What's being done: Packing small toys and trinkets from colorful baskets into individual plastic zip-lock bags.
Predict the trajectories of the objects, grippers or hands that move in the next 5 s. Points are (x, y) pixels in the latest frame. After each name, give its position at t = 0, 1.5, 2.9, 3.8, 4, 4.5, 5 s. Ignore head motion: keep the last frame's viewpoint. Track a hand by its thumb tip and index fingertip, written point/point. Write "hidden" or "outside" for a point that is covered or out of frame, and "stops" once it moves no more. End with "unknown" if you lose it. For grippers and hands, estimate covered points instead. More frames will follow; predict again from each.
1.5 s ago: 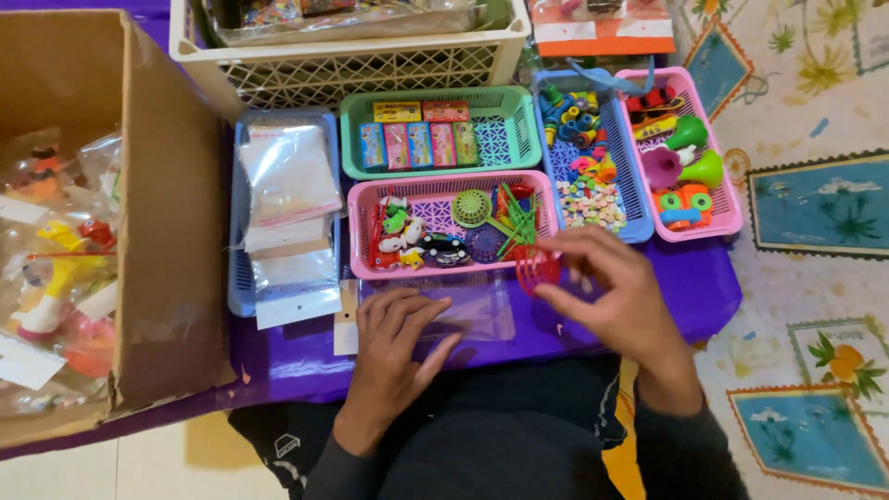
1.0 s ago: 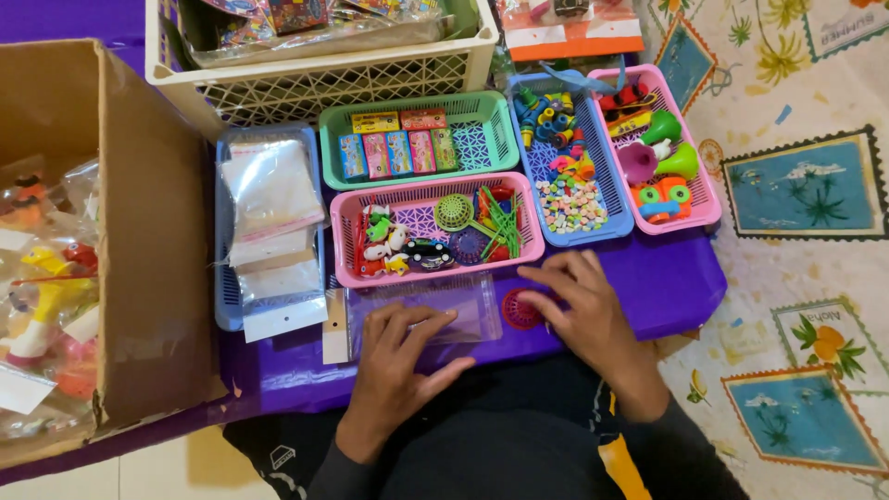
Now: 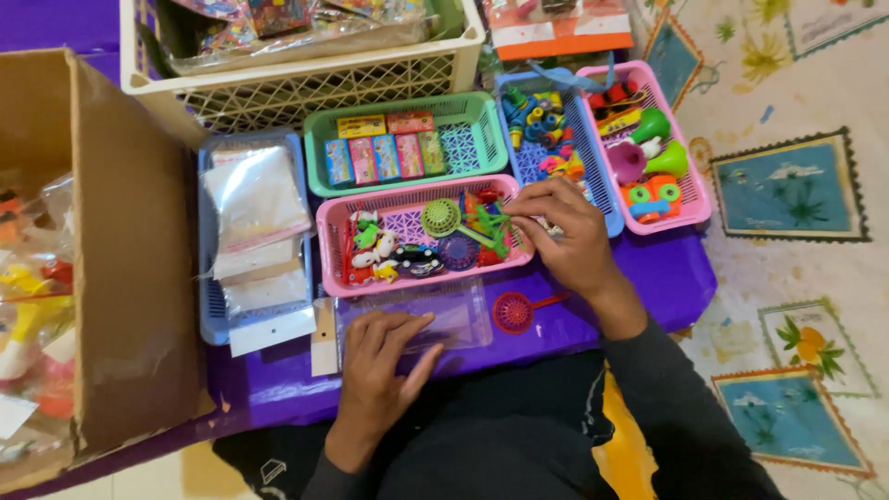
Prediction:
single green toy fishing rod: hidden hidden hidden (491, 254) (497, 245) (505, 292) (477, 286)
bunch of green toy fishing rods: (492, 222) (506, 236) (492, 234) (478, 237) (476, 234) (453, 221) (444, 221)
left hand: (438, 346)/(426, 315) (496, 250)/(501, 240) (482, 234)/(489, 225) (482, 233)/(493, 209) (474, 229)/(484, 205) (432, 208)/(429, 185) (423, 206)/(425, 188)
right hand: (511, 215)/(506, 210) (530, 220)/(532, 226) (512, 233)/(507, 224) (505, 229)/(498, 226) (523, 224)/(516, 219) (532, 297)/(532, 283) (471, 243)/(469, 237)

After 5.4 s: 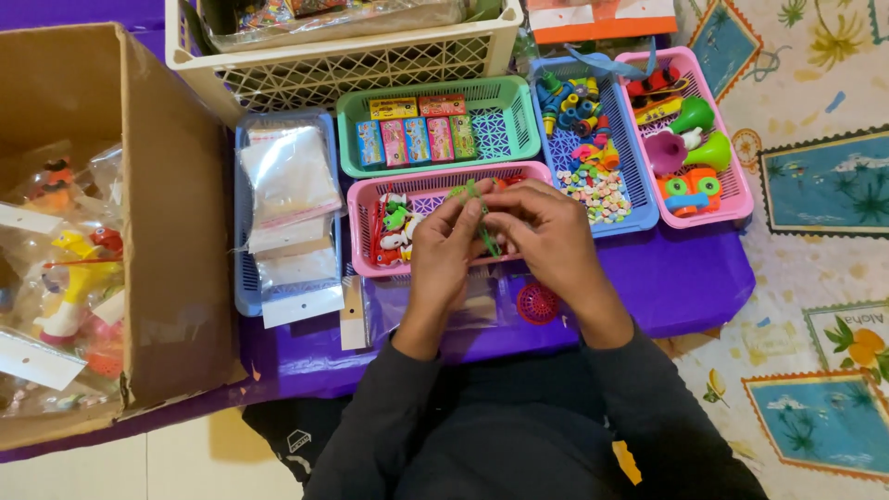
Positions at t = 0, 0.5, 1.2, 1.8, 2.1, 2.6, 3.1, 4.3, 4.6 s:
bunch of green toy fishing rods: (479, 219) (455, 220) (468, 226) (399, 234) (417, 237) (432, 227) (444, 238) (428, 236) (462, 242)
left hand: (475, 200)/(483, 180) (442, 200)/(443, 176) (446, 195)/(458, 172) (369, 192)/(385, 173) (396, 193)/(408, 174) (413, 197)/(412, 174) (405, 197)/(432, 179) (386, 199)/(403, 190) (415, 211)/(468, 188)
right hand: (486, 215)/(485, 198) (526, 229)/(529, 215) (518, 217)/(517, 214) (515, 228)/(526, 221) (532, 205)/(543, 209) (447, 216)/(437, 221) (546, 210)/(498, 192) (516, 249)/(522, 249) (503, 238)/(510, 243)

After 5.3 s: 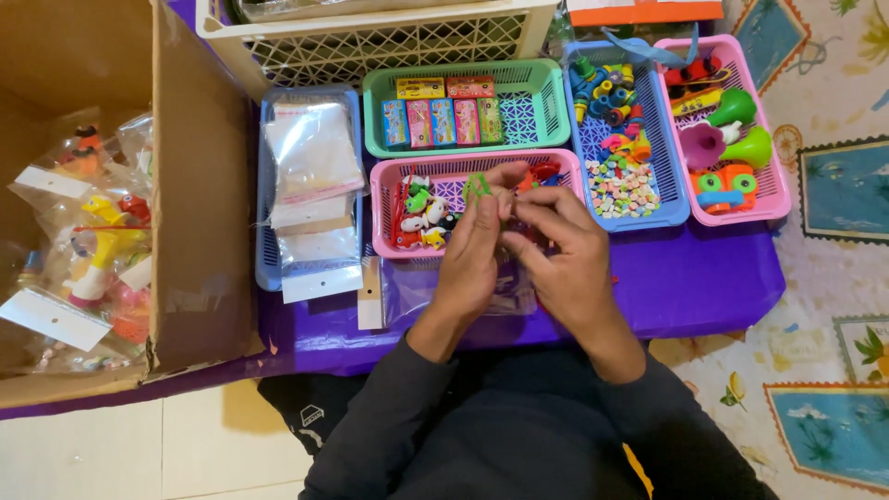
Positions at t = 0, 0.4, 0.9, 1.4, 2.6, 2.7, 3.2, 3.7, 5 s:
bunch of green toy fishing rods: (481, 194) (470, 163) (462, 151) (463, 172) (487, 169) stops
orange toy sea creature: hidden hidden hidden hidden hidden hidden (547, 171) (508, 193) (526, 228)
left hand: (484, 196)/(506, 221) (476, 173)/(516, 152) (452, 152)/(424, 111) (446, 187)/(444, 170) (476, 197)/(488, 191) (486, 201)/(490, 193) (492, 196)/(490, 191) (519, 197)/(517, 178) (531, 236)/(527, 211)
right hand: (502, 228)/(505, 206) (494, 199)/(488, 176) (494, 160)/(482, 155) (488, 164)/(481, 157) (517, 192)/(523, 177) (522, 192)/(524, 180) (553, 185)/(563, 169) (559, 197)/(550, 178) (573, 190)/(569, 171)

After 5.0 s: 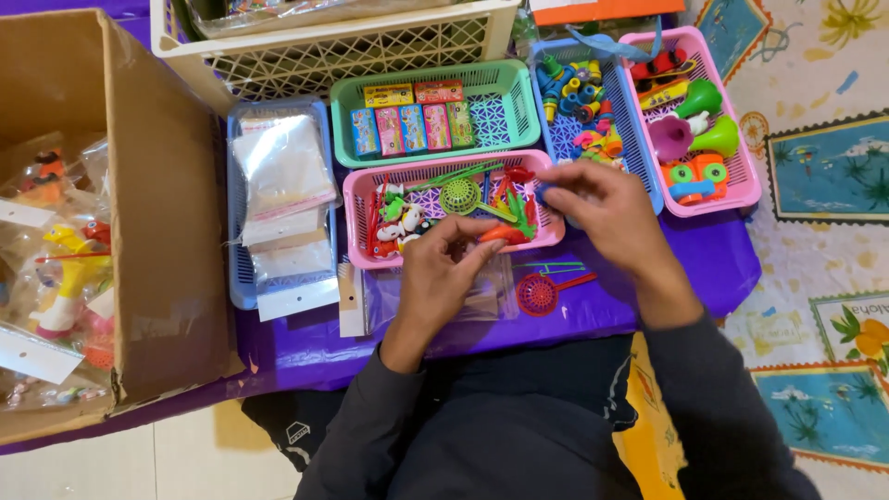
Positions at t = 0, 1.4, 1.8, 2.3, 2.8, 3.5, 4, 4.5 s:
red toy strainer scoop: (539, 293) (539, 293) (539, 293) (539, 293) (539, 293) (538, 303) (469, 332) (467, 315)
orange toy sea creature: (500, 235) (581, 272) (572, 273) (561, 279) stops
dark blue toy fish: (543, 193) (597, 263) hidden hidden hidden hidden (589, 279) (589, 279)
left hand: (506, 242)/(500, 218) (574, 274)/(575, 269) (518, 285)/(524, 277) (442, 324)/(445, 315) (448, 343)/(448, 318) (473, 331)/(464, 283) (453, 322)/(446, 303) (439, 312)/(437, 301)
right hand: (546, 193)/(542, 174) (606, 259)/(599, 247) (570, 283)/(569, 262) (568, 284)/(571, 270) (562, 290)/(556, 267) (557, 310)/(530, 267) (473, 320)/(481, 308) (466, 319)/(464, 296)

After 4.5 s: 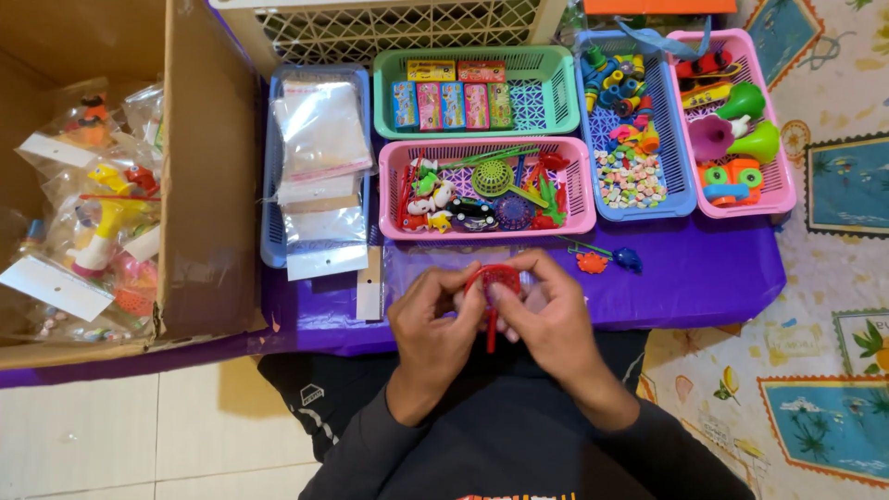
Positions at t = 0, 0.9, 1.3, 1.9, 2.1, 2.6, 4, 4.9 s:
left hand: (473, 280)/(472, 268) (488, 299)/(473, 304) (491, 288)/(496, 270) (495, 290)/(481, 258) (496, 306)/(491, 266) (488, 335)/(493, 267) (497, 314)/(488, 306) (500, 306)/(510, 269)
right hand: (496, 291)/(495, 269) (494, 286)/(494, 282) (504, 273)/(503, 261) (505, 324)/(501, 261) (498, 314)/(512, 257) (488, 330)/(500, 281) (536, 276)/(523, 268) (543, 290)/(537, 284)

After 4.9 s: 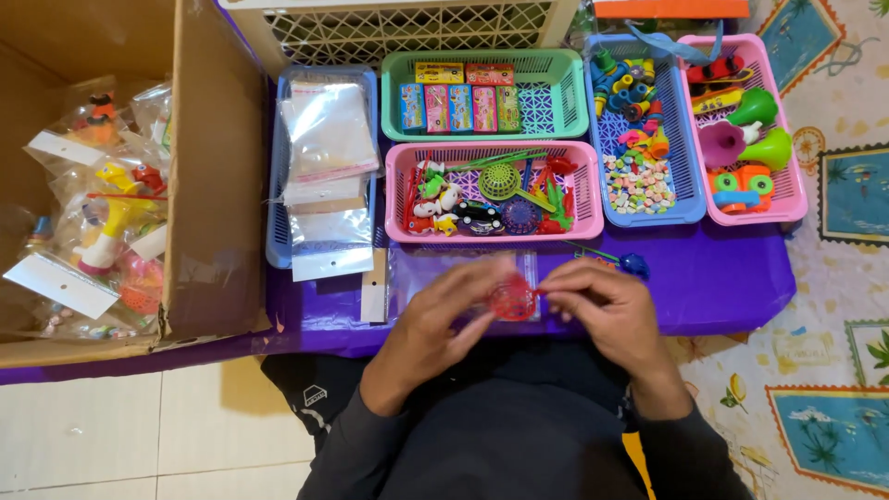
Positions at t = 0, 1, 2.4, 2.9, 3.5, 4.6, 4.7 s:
red toy strainer scoop: (513, 297) (532, 288) (486, 292) (475, 290) (465, 284) (450, 282) (445, 292)
clear plastic bag with white header: (425, 275) (425, 275) (454, 287) (457, 289) (454, 284) (441, 285) (441, 294)
left hand: (505, 311)/(516, 273) (491, 298)/(491, 280) (498, 301)/(504, 293) (504, 302)/(510, 294) (508, 323)/(506, 282) (499, 312)/(517, 281) (501, 323)/(521, 298)
right hand: (549, 294)/(543, 289) (564, 285)/(557, 282) (529, 298)/(526, 289) (518, 299)/(517, 300) (523, 301)/(524, 299) (517, 320)/(518, 304) (517, 318)/(522, 305)

